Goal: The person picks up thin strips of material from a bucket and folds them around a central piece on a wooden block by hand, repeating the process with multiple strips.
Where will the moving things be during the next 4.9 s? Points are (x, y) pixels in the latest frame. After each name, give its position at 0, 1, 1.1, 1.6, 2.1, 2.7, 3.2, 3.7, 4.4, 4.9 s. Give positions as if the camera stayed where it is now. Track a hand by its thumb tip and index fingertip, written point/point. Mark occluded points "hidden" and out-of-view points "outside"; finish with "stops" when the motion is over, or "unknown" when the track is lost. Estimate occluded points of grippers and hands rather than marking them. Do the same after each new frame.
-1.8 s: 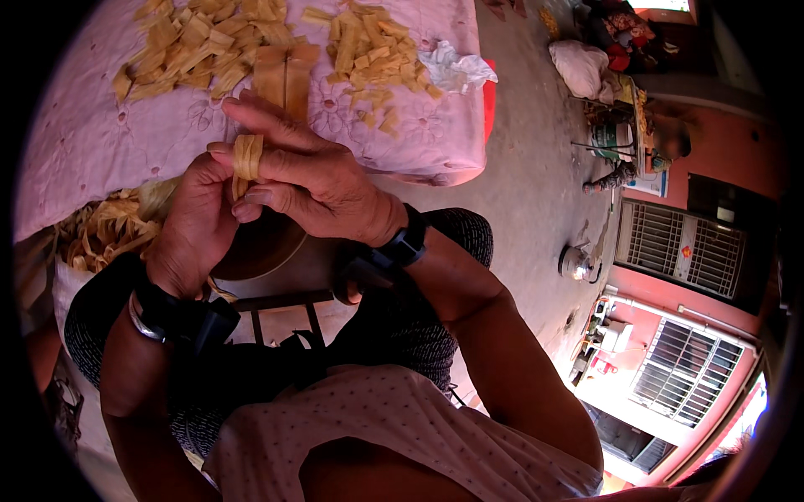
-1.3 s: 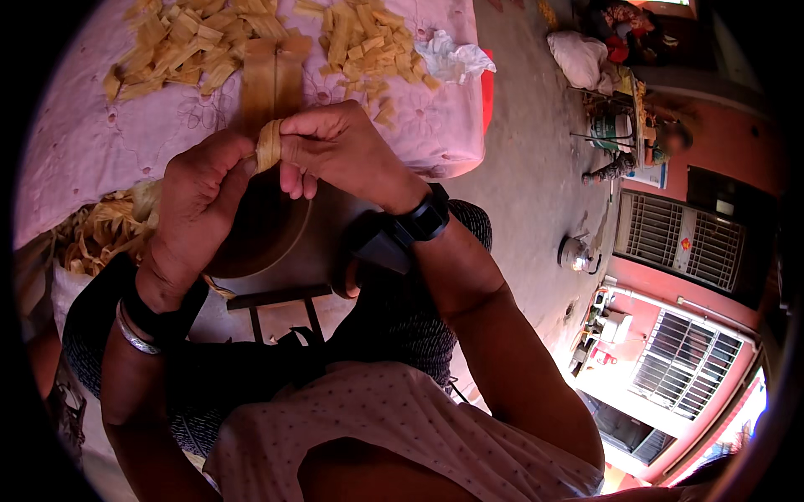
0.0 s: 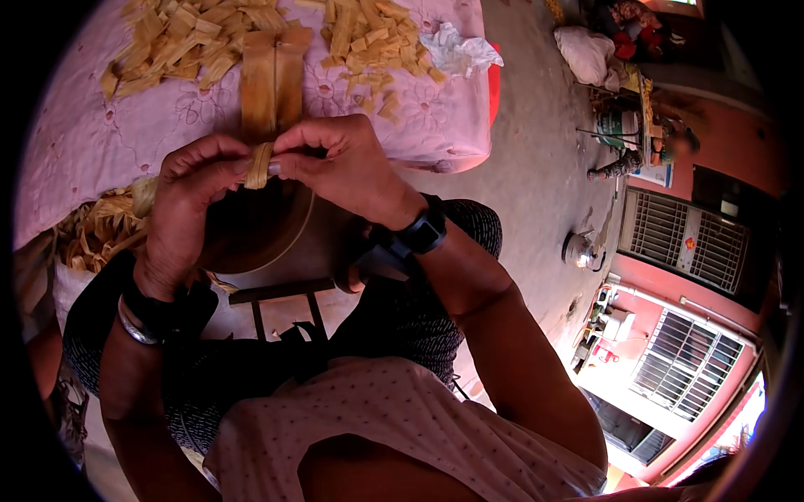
long pale yellow strip: (259, 166) (255, 161) (256, 163) (266, 163) (259, 163) (252, 179) (260, 87) (256, 126) (267, 114) (246, 148)
left hand: (240, 160)/(251, 159) (229, 162)/(236, 164) (230, 163)/(239, 165) (209, 169)/(213, 189) (230, 170)/(233, 188) (220, 187)/(230, 187) (204, 93)/(205, 104) (220, 135)/(217, 144) (229, 94)/(218, 125) (246, 128)/(273, 166)
right hand: (278, 164)/(275, 153) (276, 154)/(288, 148) (273, 158)/(286, 154) (306, 137)/(332, 171) (278, 179)/(275, 144) (285, 177)/(287, 162) (311, 87)/(319, 78) (293, 124)/(310, 116) (304, 128)/(289, 140) (265, 168)/(238, 137)

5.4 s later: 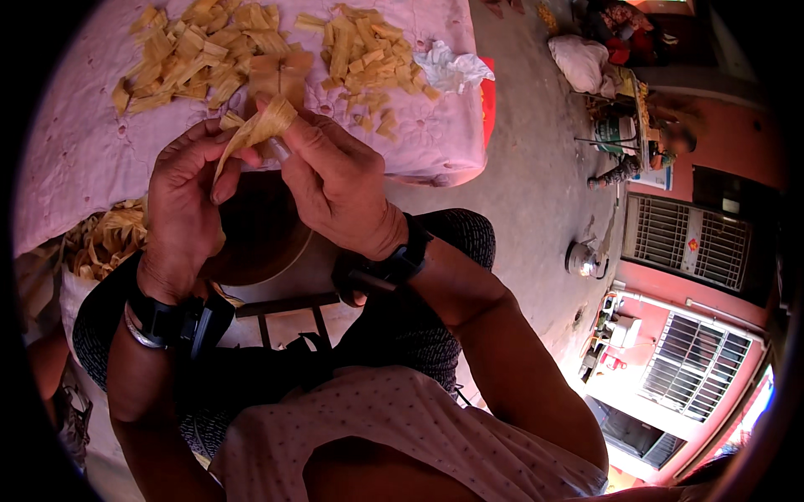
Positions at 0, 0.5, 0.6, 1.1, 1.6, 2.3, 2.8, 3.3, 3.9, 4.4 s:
long pale yellow strip: (258, 127) (288, 153) (286, 162) (274, 180) (278, 157) (256, 187) (256, 103) (218, 137) (259, 155) (256, 140)
left hand: (222, 133)/(241, 132) (266, 175)/(284, 163) (265, 181)/(278, 173) (258, 178)/(262, 181) (231, 166)/(225, 192) (226, 182)/(230, 193) (204, 99)/(205, 113) (178, 121)/(178, 136) (247, 126)/(262, 129) (259, 149)/(259, 138)
right hand: (290, 150)/(272, 112) (306, 150)/(285, 147) (301, 159)/(286, 159) (284, 182)/(288, 176) (318, 144)/(321, 134) (288, 186)/(291, 174) (312, 102)/(320, 96) (331, 96)/(324, 102) (293, 151)/(279, 137) (274, 157)/(302, 160)

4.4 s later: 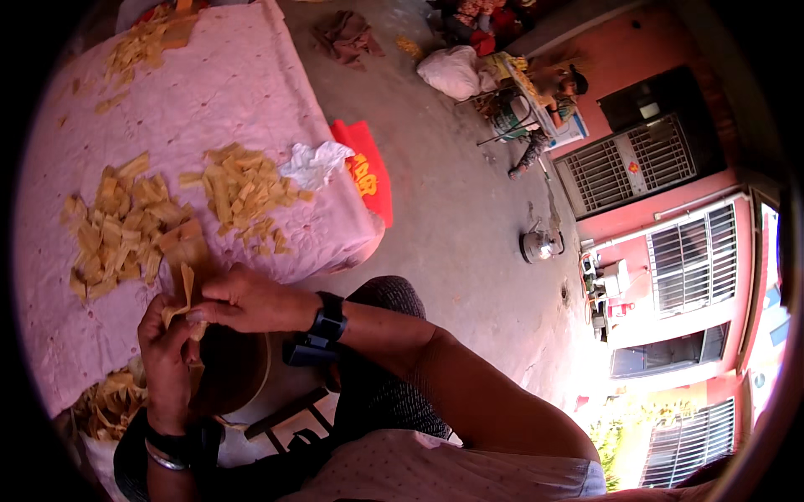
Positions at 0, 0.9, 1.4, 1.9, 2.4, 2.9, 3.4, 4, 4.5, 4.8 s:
long pale yellow strip: (183, 305) (163, 308) (169, 310) (175, 308) (201, 322) (195, 329) (178, 305) (174, 309) (199, 323) (197, 317)
left hand: (188, 312)/(185, 303) (171, 325)/(173, 314) (171, 326)/(164, 312) (184, 335)/(180, 321) (181, 322)/(179, 323) (184, 333)/(182, 326) (182, 319)/(183, 312) (164, 303)/(167, 302) (201, 325)/(197, 320) (195, 330)/(189, 317)
right hand: (202, 313)/(223, 306) (192, 331)/(208, 330) (195, 337)/(214, 327) (187, 318)/(187, 303) (202, 291)/(211, 285) (203, 344)/(210, 347) (204, 315)/(186, 319) (200, 328)/(186, 299) (215, 322)/(197, 308) (213, 316)/(198, 295)

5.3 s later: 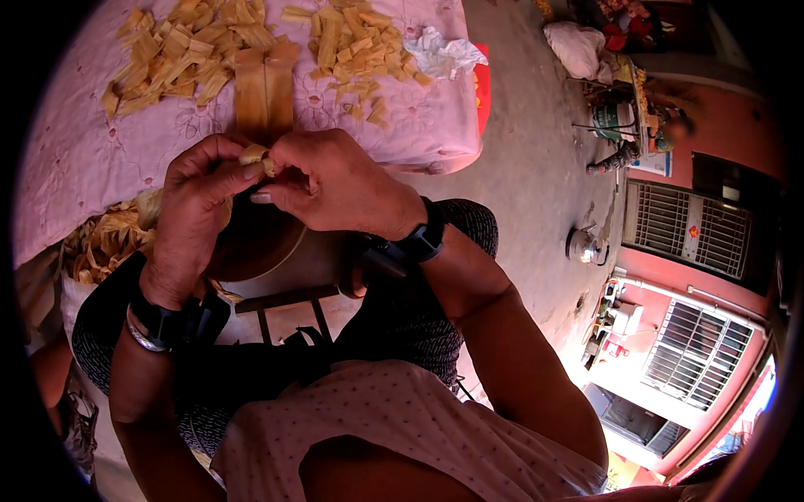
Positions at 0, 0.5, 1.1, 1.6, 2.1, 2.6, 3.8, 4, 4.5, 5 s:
long pale yellow strip: (256, 159) (271, 161) (255, 178) (249, 106) (252, 139) (250, 164) (248, 174) (248, 168) (251, 166) (251, 160)
left hand: (251, 165)/(257, 153) (220, 166)/(232, 181) (230, 172)/(235, 187) (194, 108)/(201, 123) (226, 150)/(219, 155) (233, 155)/(231, 166) (249, 172)/(249, 165) (245, 174)/(245, 162) (248, 177)/(249, 160) (250, 175)/(234, 157)
right hand: (272, 184)/(288, 174) (312, 136)/(332, 169) (280, 180)/(281, 163) (306, 102)/(314, 93) (287, 135)/(304, 121) (266, 153)/(263, 150) (264, 173)/(250, 144) (262, 173)/(252, 137) (275, 170)/(282, 166) (271, 182)/(282, 165)

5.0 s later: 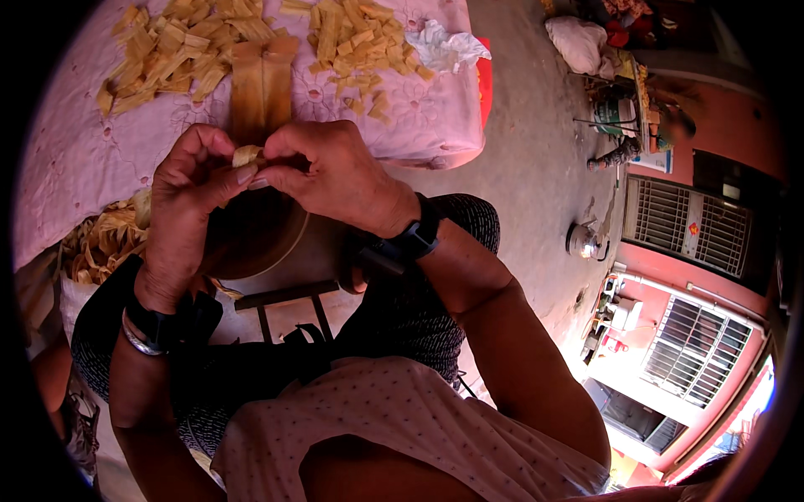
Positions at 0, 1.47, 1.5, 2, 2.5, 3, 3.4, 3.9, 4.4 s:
long pale yellow strip: (247, 157) (266, 173) (264, 171) (247, 186) (244, 108) (234, 134) (266, 164) (253, 137) (232, 124)
left hand: (247, 172)/(231, 154) (213, 171)/(215, 183) (215, 171)/(212, 190) (220, 176)/(212, 204) (199, 109)/(194, 135) (205, 130)/(201, 142) (251, 171)/(248, 175) (243, 151)/(248, 164) (237, 141)/(234, 144)
right hand: (269, 179)/(280, 161) (302, 154)/(332, 189) (300, 157)/(327, 187) (268, 192)/(275, 172) (291, 104)/(304, 94) (285, 127)/(301, 121) (263, 130)/(279, 130) (271, 149)/(247, 147) (255, 180)/(240, 122)

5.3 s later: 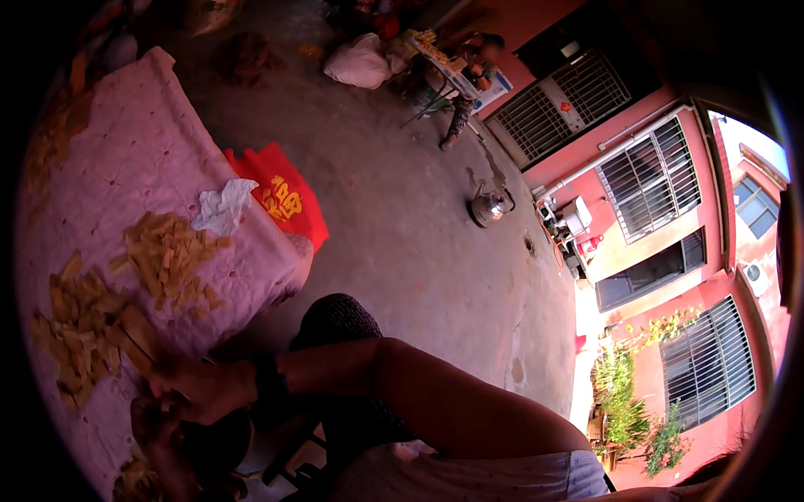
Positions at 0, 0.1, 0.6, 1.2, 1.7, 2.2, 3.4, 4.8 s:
long pale yellow strip: (168, 391) (169, 392) (178, 399) (190, 399) (178, 395) (174, 396) (209, 400) hidden
round bucket of strips: (216, 437) (216, 437) (216, 437) (216, 437) (216, 437) (216, 437) (216, 437) (219, 401)
left hand: (168, 410)/(161, 399) (167, 406)/(159, 401) (170, 407)/(168, 403) (169, 397)/(181, 415) (158, 413)/(167, 438) (154, 404)/(160, 427) (87, 371)/(97, 369) (79, 420)/(85, 406)
right hand: (178, 413)/(163, 402) (175, 409)/(161, 396) (191, 398)/(187, 394) (180, 382)/(205, 389) (184, 399)/(173, 383) (187, 384)/(182, 372) (218, 409)/(209, 395) (288, 397)/(282, 396)

